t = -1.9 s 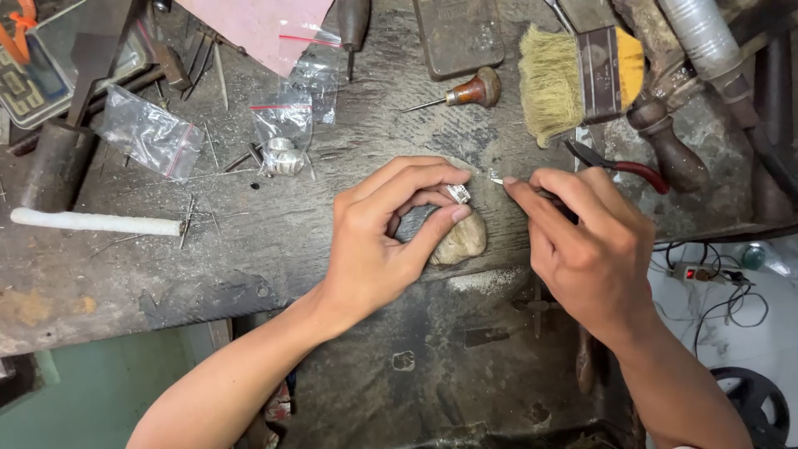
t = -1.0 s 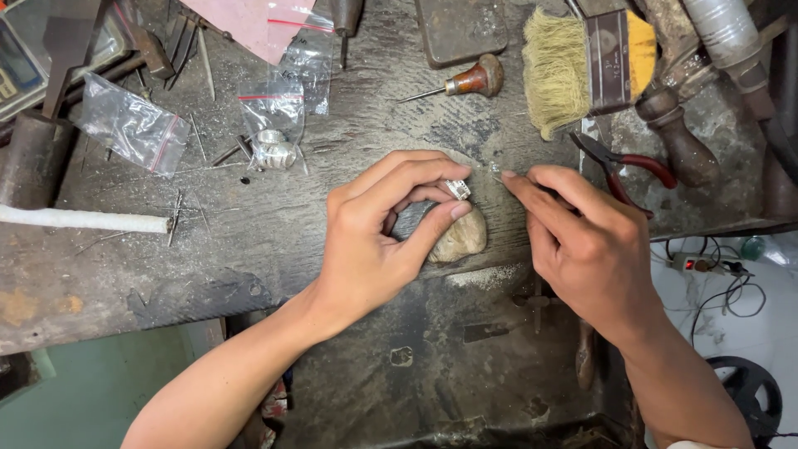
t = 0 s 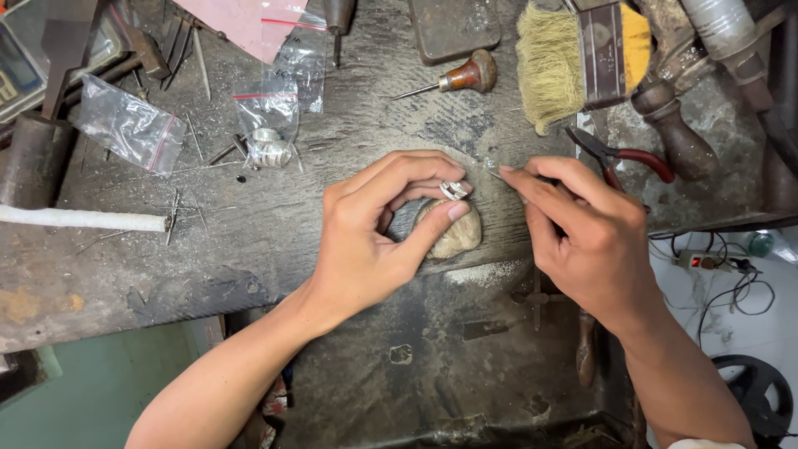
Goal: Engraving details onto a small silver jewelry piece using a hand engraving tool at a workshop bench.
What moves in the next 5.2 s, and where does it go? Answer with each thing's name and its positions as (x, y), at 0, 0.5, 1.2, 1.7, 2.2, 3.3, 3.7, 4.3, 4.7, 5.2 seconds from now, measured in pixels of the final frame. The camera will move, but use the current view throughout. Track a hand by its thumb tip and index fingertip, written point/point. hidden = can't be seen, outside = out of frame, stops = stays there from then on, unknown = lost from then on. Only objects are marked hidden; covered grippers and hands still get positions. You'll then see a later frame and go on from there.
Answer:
small silver ring: (455, 190) (466, 206) stops
dark-handled engraving tool: (539, 186) (540, 232) (547, 238) (545, 240) (543, 240) (524, 238) stops
left hand: (464, 206)/(461, 175) (473, 220)/(474, 201) (477, 219)/(483, 204) (488, 228)/(486, 203) (474, 217)/(483, 202) (474, 223)/(474, 210) (471, 222)/(478, 209) (463, 230)/(479, 209) (464, 227)/(477, 209) (471, 223)/(480, 207)
right hand: (531, 186)/(507, 169) (534, 218)/(516, 205) (528, 225)/(519, 209) (532, 223)/(526, 207) (521, 222)/(512, 207) (527, 217)/(497, 209) (528, 218)/(497, 210) (524, 220)/(495, 212) (521, 226)/(494, 211) (530, 227)/(497, 214)

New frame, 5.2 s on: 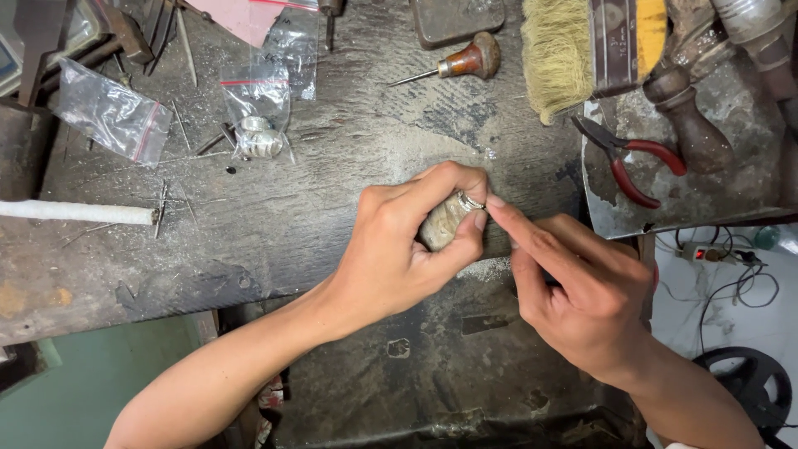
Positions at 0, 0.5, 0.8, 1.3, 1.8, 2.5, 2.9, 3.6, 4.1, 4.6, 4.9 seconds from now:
small silver ring: (470, 202) (469, 201) (468, 201) (469, 201) (468, 202) (469, 202) (470, 202) (469, 202) (474, 200) (456, 184) (460, 186)
dark-handled engraving tool: (524, 237) (522, 236) (521, 236) (521, 236) (520, 237) (522, 241) (522, 243) (520, 242) (559, 173) (552, 166) (552, 165)
left hand: (471, 217)/(481, 200) (471, 216)/(481, 202) (467, 217)/(478, 201) (472, 215)/(479, 202) (474, 213)/(480, 202) (476, 214)/(482, 203) (477, 214)/(480, 203) (476, 215)/(480, 208) (481, 212)/(480, 198) (465, 195)/(462, 169) (458, 197)/(462, 181)
right hand: (533, 221)/(498, 208) (529, 220)/(495, 206) (528, 217)/(494, 205) (531, 216)/(495, 206) (522, 223)/(492, 205) (521, 232)/(487, 206) (525, 228)/(493, 209) (523, 233)/(489, 205) (550, 185)/(517, 162) (539, 175)/(510, 151) (538, 176)/(512, 150)

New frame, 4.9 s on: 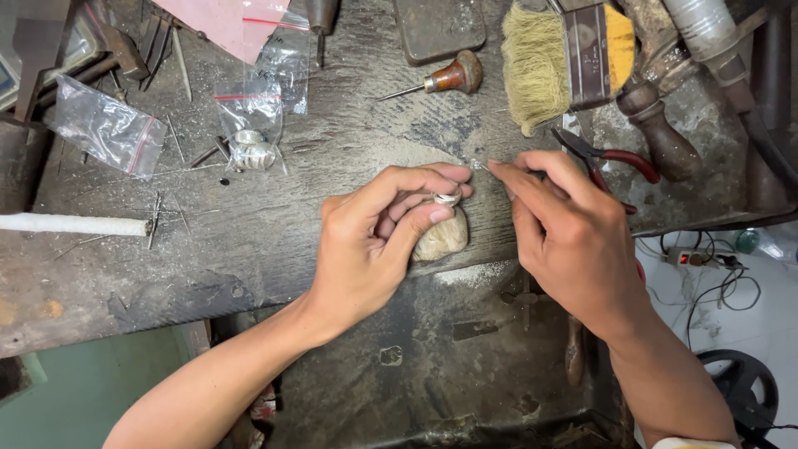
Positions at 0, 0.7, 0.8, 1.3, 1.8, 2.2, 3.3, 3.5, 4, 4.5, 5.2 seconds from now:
small silver ring: (446, 198) (422, 178) (421, 179) (422, 180) (426, 183) (447, 196) (458, 205) stops
dark-handled engraving tool: (534, 177) (529, 181) (538, 182) (530, 193) (534, 188) (540, 194) (537, 237) (527, 240) (512, 238) stops
left hand: (444, 208)/(448, 193) (427, 187)/(430, 163) (427, 188)/(430, 164) (430, 193)/(426, 166) (432, 194)/(432, 170) (452, 210)/(455, 185) (460, 217)/(467, 199) (457, 221)/(464, 204) stops
right hand: (521, 187)/(496, 163) (515, 188)/(491, 167) (526, 187)/(499, 170) (521, 202)/(489, 183) (518, 197)/(494, 175) (524, 197)/(504, 178) (527, 222)/(515, 209) (513, 226)/(502, 211) (513, 224)/(488, 212) stops

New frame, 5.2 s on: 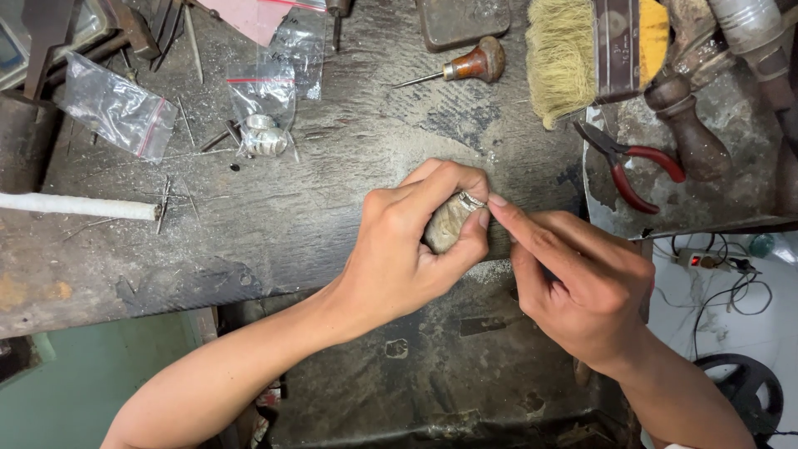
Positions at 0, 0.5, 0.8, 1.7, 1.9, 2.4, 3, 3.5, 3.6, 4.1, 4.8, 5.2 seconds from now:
dark-handled engraving tool: (525, 233) (524, 235) (524, 235) (548, 198) (544, 186) (540, 177) (543, 188) (541, 182) (542, 187) (539, 242) (522, 235) (522, 233)
right hand: (528, 217)/(500, 206) (525, 218)/(493, 203) (530, 222)/(491, 203) (541, 189)/(520, 159) (535, 189)/(512, 160) (526, 181)/(507, 157) (530, 174)/(512, 158) (527, 178)/(510, 157) (530, 173)/(511, 157) (521, 220)/(516, 211) (523, 213)/(496, 205) (522, 213)/(496, 205)

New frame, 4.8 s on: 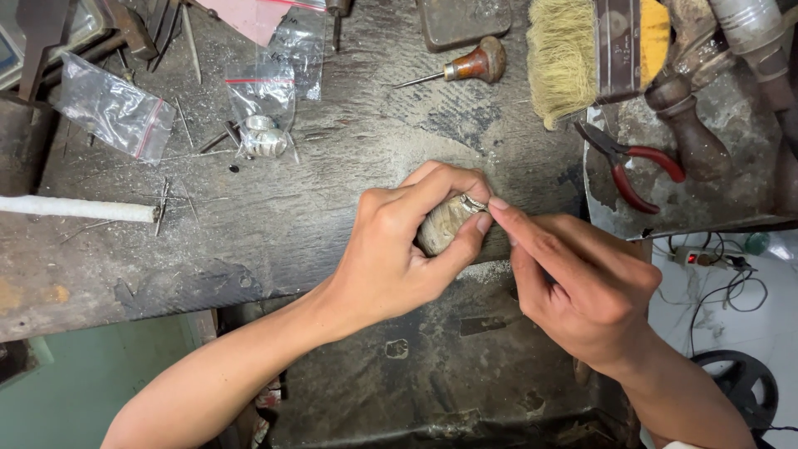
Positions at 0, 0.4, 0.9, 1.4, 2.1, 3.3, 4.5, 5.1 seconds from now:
dark-handled engraving tool: (525, 236) (525, 234) (525, 234) (524, 236) (523, 240) hidden outside (532, 12)
right hand: (525, 214)/(499, 206) (524, 214)/(498, 206) (520, 214)/(498, 206) (519, 221)/(494, 208) (527, 225)/(495, 206) (534, 217)/(522, 195) outside (524, 11)/outside

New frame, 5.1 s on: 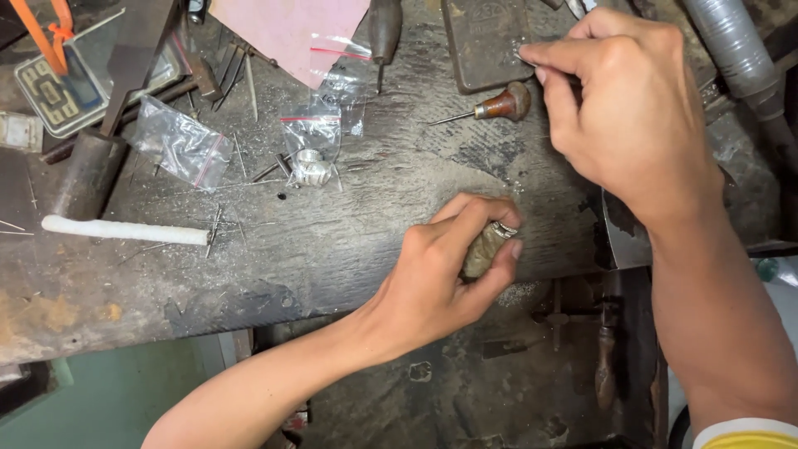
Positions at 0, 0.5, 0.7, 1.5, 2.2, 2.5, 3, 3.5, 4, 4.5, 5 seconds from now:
small silver ring: (504, 229) (504, 231) (502, 231) (508, 221) (515, 229) stops
dark-handled engraving tool: (556, 65) (556, 69) (584, 149) (572, 206) (577, 211) (581, 252) (570, 264) (566, 264) stops
left hand: (514, 248)/(513, 226) (513, 246)/(511, 226) (503, 245)/(513, 224) (504, 229)/(513, 209) (514, 237)/(526, 220) (514, 243)/(528, 224) (521, 247)/(526, 231) (517, 248)/(523, 233) stops
right hand: (549, 63)/(522, 45) (563, 76)/(531, 40) (573, 131)/(553, 114) (560, 206)/(540, 185) (565, 199)/(550, 180) (574, 239)/(563, 222) (554, 251)/(544, 237) (561, 247)/(541, 236) (556, 245)/(538, 236) (560, 247)/(540, 236) (560, 249)/(533, 235)

